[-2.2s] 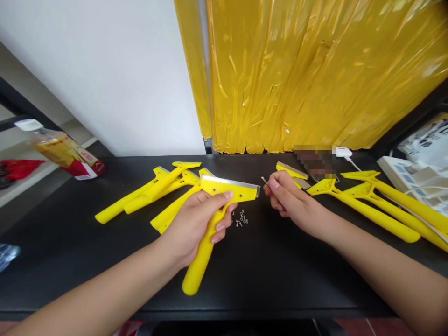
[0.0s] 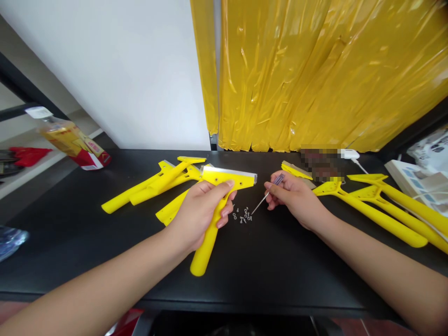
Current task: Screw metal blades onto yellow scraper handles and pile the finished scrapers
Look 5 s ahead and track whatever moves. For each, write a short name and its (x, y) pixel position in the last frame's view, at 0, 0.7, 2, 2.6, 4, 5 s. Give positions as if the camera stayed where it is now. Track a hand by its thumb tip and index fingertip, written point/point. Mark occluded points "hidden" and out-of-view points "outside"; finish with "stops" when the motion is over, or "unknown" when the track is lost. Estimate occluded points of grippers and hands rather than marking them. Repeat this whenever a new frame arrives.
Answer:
yellow scraper with metal blade: (214, 219) (214, 220) (217, 232) (224, 239) stops
small screwdriver with translucent handle: (268, 193) (267, 194) (294, 185) (288, 185) (288, 185) (298, 207)
small silver screw: (251, 218) (251, 220) (262, 209) stops
left hand: (237, 181)/(233, 198) (238, 180)/(234, 198) (245, 193)/(240, 206) (254, 205)/(248, 215) stops
right hand: (262, 183)/(272, 184) (261, 185)/(269, 186) (294, 176)/(300, 175) (289, 174)/(296, 177) (288, 174)/(294, 176) (287, 213)/(297, 208)

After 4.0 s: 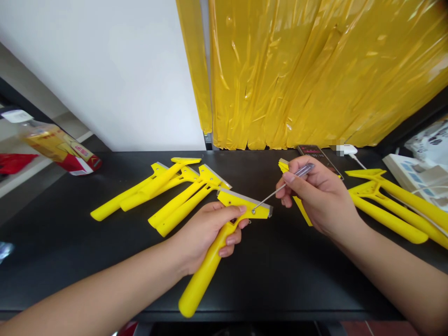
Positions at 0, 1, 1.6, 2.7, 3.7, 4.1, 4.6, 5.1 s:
small screwdriver with translucent handle: (285, 186) (295, 210) (294, 213) (286, 204) (286, 216) (291, 221) (286, 218) (284, 220)
left hand: (249, 207)/(245, 221) (249, 210)/(247, 221) (256, 212)/(248, 226) (250, 205)/(243, 218) (256, 212)/(245, 230) stops
right hand: (285, 174)/(291, 176) (284, 216)/(294, 212) (281, 219)/(289, 214) (297, 211)/(293, 197) (309, 233)/(290, 223) (298, 233)/(313, 225) (296, 232)/(304, 219) (293, 235)/(301, 224)

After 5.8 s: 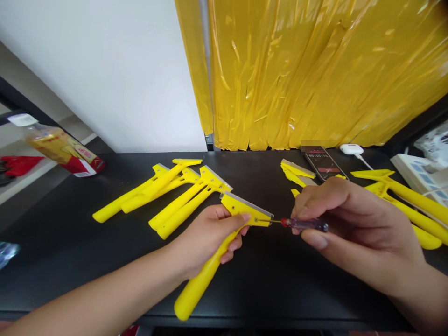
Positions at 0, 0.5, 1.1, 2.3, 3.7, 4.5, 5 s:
yellow scraper with metal blade: (220, 249) (212, 240) (202, 223) (198, 196) (238, 249) stops
small screwdriver with translucent handle: (288, 223) (284, 231) (275, 202) (266, 215) (287, 200) (291, 203) (294, 203)
small silver screw: (256, 220) (249, 213) (233, 190) (230, 169) (282, 236) (280, 243) (278, 242)
left hand: (255, 213)/(245, 231) (247, 208)/(236, 230) (229, 191)/(216, 217) (221, 172)/(223, 177) (262, 225)/(270, 236) (264, 232)/(262, 245) (263, 230)/(264, 242)
right hand: (298, 237)/(305, 226) (309, 243)/(289, 240) (279, 212)/(278, 207) (268, 223)/(265, 228) (263, 203)/(263, 217) (267, 210)/(261, 215) (267, 210)/(261, 217)

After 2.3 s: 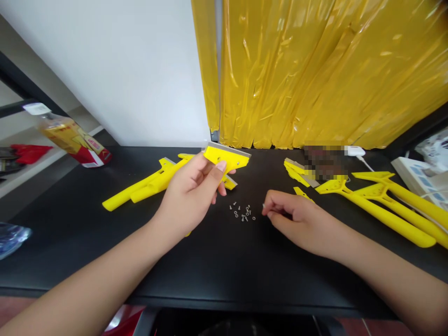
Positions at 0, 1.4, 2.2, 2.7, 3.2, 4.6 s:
yellow scraper with metal blade: (208, 187) (244, 237) (243, 237) (243, 236) (241, 234) (239, 234)
small screwdriver with translucent handle: (270, 209) (292, 194) (296, 196) (298, 197) (297, 196) (292, 197)
small silver screw: (239, 162) (286, 227) (284, 233) (282, 232) (280, 231) (277, 227)
left hand: (231, 164)/(232, 170) (267, 216)/(275, 227) (269, 223)/(266, 235) (268, 220)/(269, 232) (265, 207)/(267, 230) (263, 206)/(260, 212)
right hand: (271, 217)/(269, 221) (269, 196)/(267, 210) (273, 202)/(266, 207) (273, 203)/(266, 210) (272, 203)/(265, 212) (268, 205)/(272, 212)

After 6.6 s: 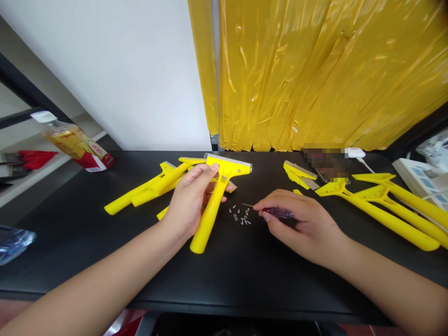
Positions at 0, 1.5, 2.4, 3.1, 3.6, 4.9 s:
yellow scraper with metal blade: (215, 201) (216, 198) (228, 232) (227, 233) stops
small screwdriver with translucent handle: (267, 209) (263, 208) (292, 197) (292, 202) (290, 203) (294, 203)
small silver screw: (239, 171) (242, 170) (270, 208) (269, 209) (268, 209) (267, 218)
small silver screw: (239, 210) (239, 207) (247, 190) (246, 193) (246, 195) (249, 202)
left hand: (222, 166)/(220, 171) (222, 164)/(223, 172) (244, 192)/(246, 198) (243, 193)/(246, 200) (243, 194)/(246, 200) (253, 201)/(249, 213)
right hand: (266, 215)/(254, 212) (260, 214)/(249, 211) (292, 201)/(282, 206) (291, 210)/(280, 211) (290, 210)/(279, 213) (292, 198)/(282, 208)

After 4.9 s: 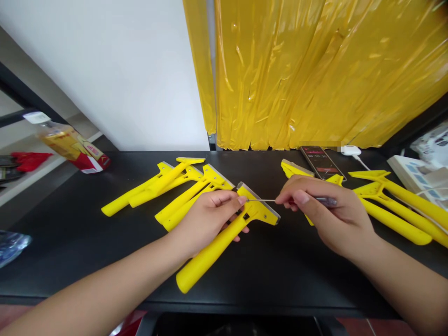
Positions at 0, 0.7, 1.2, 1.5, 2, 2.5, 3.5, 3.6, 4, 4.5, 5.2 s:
yellow scraper with metal blade: (225, 235) (224, 237) (221, 231) (221, 230) (219, 227) (217, 219) (214, 216) (213, 215) (216, 216) (217, 211) (177, 188)
small screwdriver with translucent handle: (291, 201) (292, 202) (283, 193) (285, 198) (281, 188) (276, 193) (275, 189) (272, 192) (274, 193) (276, 195) (274, 181)
small silver screw: (265, 217) (261, 212) (257, 205) (256, 206) (251, 201) hidden hidden hidden hidden hidden hidden
small silver screw: (247, 201) (248, 199) (245, 194) (245, 195) (241, 189) (236, 182) (236, 180) (234, 180) (237, 181) hidden hidden
left hand: (251, 200)/(247, 212) (249, 198)/(249, 209) (245, 193)/(245, 203) (246, 194)/(243, 207) (242, 189)/(239, 202) (233, 184)/(232, 196) (232, 183)/(231, 192) (231, 183)/(229, 193) (233, 184)/(232, 196) (234, 191)/(237, 183) (198, 174)/(211, 164)
right hand: (290, 196)/(279, 206) (301, 210)/(291, 209) (314, 200)/(290, 190) (294, 197)/(301, 201) (289, 195)/(287, 189) (278, 199)/(281, 198) (276, 196)/(276, 188) (275, 198)/(274, 200) (273, 200)/(275, 193) (273, 195)/(281, 216) (277, 187)/(270, 183)

